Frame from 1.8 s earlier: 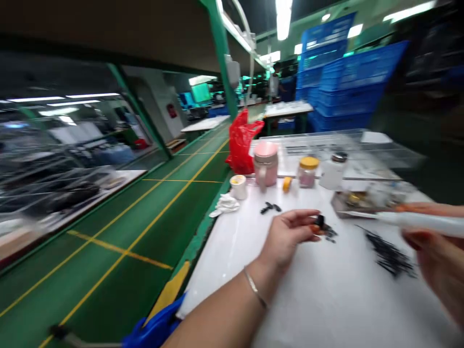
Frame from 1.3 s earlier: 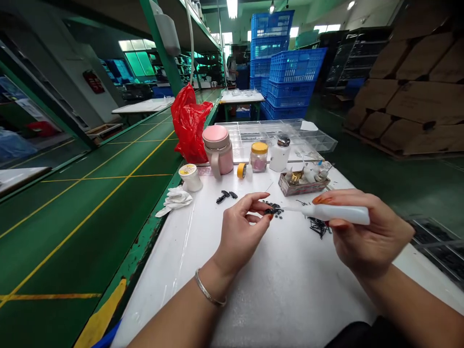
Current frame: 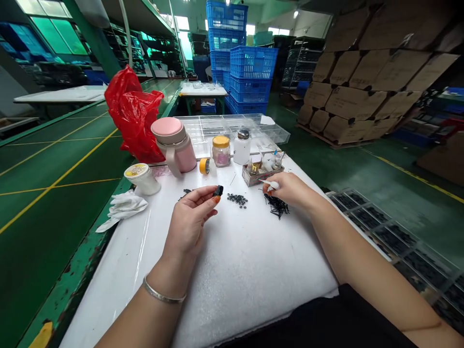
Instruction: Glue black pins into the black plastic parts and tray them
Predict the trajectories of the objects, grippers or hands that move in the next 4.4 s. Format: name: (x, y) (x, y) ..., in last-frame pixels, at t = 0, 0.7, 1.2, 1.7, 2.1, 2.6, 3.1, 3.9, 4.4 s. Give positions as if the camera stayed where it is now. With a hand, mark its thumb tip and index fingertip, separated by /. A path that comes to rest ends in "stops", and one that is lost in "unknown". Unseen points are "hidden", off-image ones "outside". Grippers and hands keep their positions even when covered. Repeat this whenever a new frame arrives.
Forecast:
white glue bottle: (273, 186) (270, 192) (271, 184) (274, 198) (262, 214) (258, 218) (256, 219) (260, 196) (260, 202)
curved black plastic part: (219, 190) (224, 195) (224, 197) (231, 203) (234, 206) (237, 206) (237, 206) (236, 201) (236, 202)
left hand: (224, 196)/(218, 188) (228, 201)/(223, 192) (229, 204)/(225, 189) (237, 211)/(233, 204) (240, 214)/(235, 207) (242, 213)/(236, 208) (242, 212)/(238, 208) (238, 208)/(237, 203) (241, 208)/(239, 204)
right hand: (272, 194)/(265, 194) (271, 202)/(268, 201) (266, 191)/(264, 193) (251, 199)/(247, 201) (250, 210)/(248, 213) (252, 210)/(249, 218) (252, 210)/(249, 218) (235, 205)/(241, 208) (235, 207)/(241, 211)

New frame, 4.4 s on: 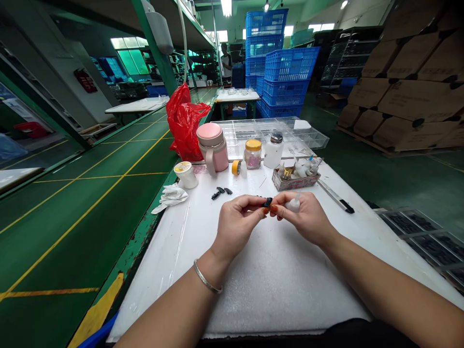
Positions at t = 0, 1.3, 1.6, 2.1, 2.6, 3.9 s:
small oblong black plastic piece: (215, 195) (215, 195) (215, 196) (228, 212) hidden (229, 213)
left hand: (273, 209)/(271, 204) (203, 174)/(203, 170) (218, 199)/(220, 194) (229, 215)/(230, 211) (274, 212)/(271, 204) (243, 192)/(242, 186)

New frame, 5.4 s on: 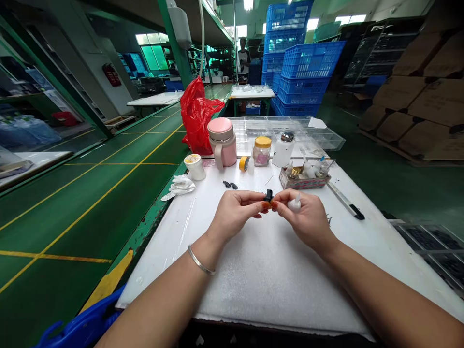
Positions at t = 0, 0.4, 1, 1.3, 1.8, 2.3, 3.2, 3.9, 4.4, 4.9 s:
white glue bottle: (294, 205) (297, 198) (305, 192) (304, 194) (299, 195) (298, 195) (299, 195) (299, 195) (310, 184) (286, 201)
left hand: (272, 204)/(273, 200) (262, 199)/(261, 195) (263, 201)/(264, 198) (262, 201)/(263, 199) (261, 200)/(262, 197) (261, 200)/(262, 198) (261, 200)/(262, 198) (261, 200)/(262, 197) (261, 200)/(262, 197) (266, 202)/(266, 201)
right hand: (272, 202)/(273, 206) (291, 186)/(281, 192) (290, 199)/(299, 190) (296, 197)/(297, 191) (292, 196)/(294, 192) (292, 196)/(293, 193) (291, 197)/(293, 193) (291, 197)/(293, 193) (308, 183)/(306, 182) (268, 205)/(266, 204)

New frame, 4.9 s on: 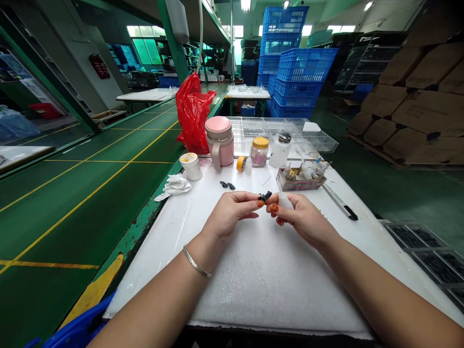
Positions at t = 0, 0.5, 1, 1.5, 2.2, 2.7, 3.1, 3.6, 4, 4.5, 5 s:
white glue bottle: (286, 202) (289, 202) (287, 202) (294, 199) (298, 198) (304, 193) (309, 192) (314, 185) (314, 185) (306, 202) (306, 210)
curved black plastic part: (266, 197) (268, 198) (269, 199) (277, 198) (277, 197) (287, 193) (290, 188) (296, 182) (296, 182) (283, 199) (281, 203)
left hand: (267, 203)/(266, 202) (272, 206)/(268, 208) (272, 208)/(270, 208) (253, 190)/(248, 190) (238, 199)/(239, 197) (258, 201)/(260, 199) (264, 202)/(264, 200) (271, 205)/(276, 209) (272, 204)/(277, 208) (268, 198)/(261, 194) (271, 203)/(263, 202)
right hand: (268, 206)/(266, 205) (269, 207)/(271, 212) (266, 205)/(272, 208) (273, 202)/(278, 205) (277, 199)/(277, 195) (284, 197)/(288, 196) (289, 192)/(292, 192) (294, 184)/(295, 183) (294, 185)/(295, 184) (285, 201)/(285, 204) (286, 206)/(284, 206)

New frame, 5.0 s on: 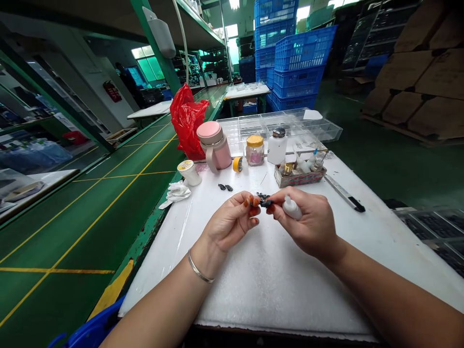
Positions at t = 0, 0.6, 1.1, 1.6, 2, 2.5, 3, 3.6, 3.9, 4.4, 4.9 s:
white glue bottle: (291, 208) (289, 212) (289, 205) (286, 202) (287, 205) (286, 205) (286, 206) (283, 207) (284, 205) (286, 198) (284, 200)
curved black plastic part: (265, 203) (263, 207) (263, 204) (265, 205) (266, 206) (266, 207) (265, 210) (264, 212) (262, 207) (262, 205) (258, 203)
left hand: (255, 204)/(250, 203) (258, 204)/(251, 201) (258, 203)/(253, 202) (258, 202)/(251, 208) (259, 204)/(253, 209) (260, 206)/(257, 211) (259, 208)/(256, 213) (259, 211)/(255, 215) (261, 206)/(255, 209) (260, 200)/(255, 204) (257, 199)/(253, 200)
right hand: (271, 205)/(269, 206) (270, 210)/(264, 207) (268, 207)/(268, 209) (268, 213)/(272, 211) (269, 215)/(273, 213) (267, 215)/(271, 211) (268, 217)/(272, 212) (270, 224)/(271, 215) (267, 213)/(269, 201) (267, 210)/(275, 198) (259, 213)/(265, 205)

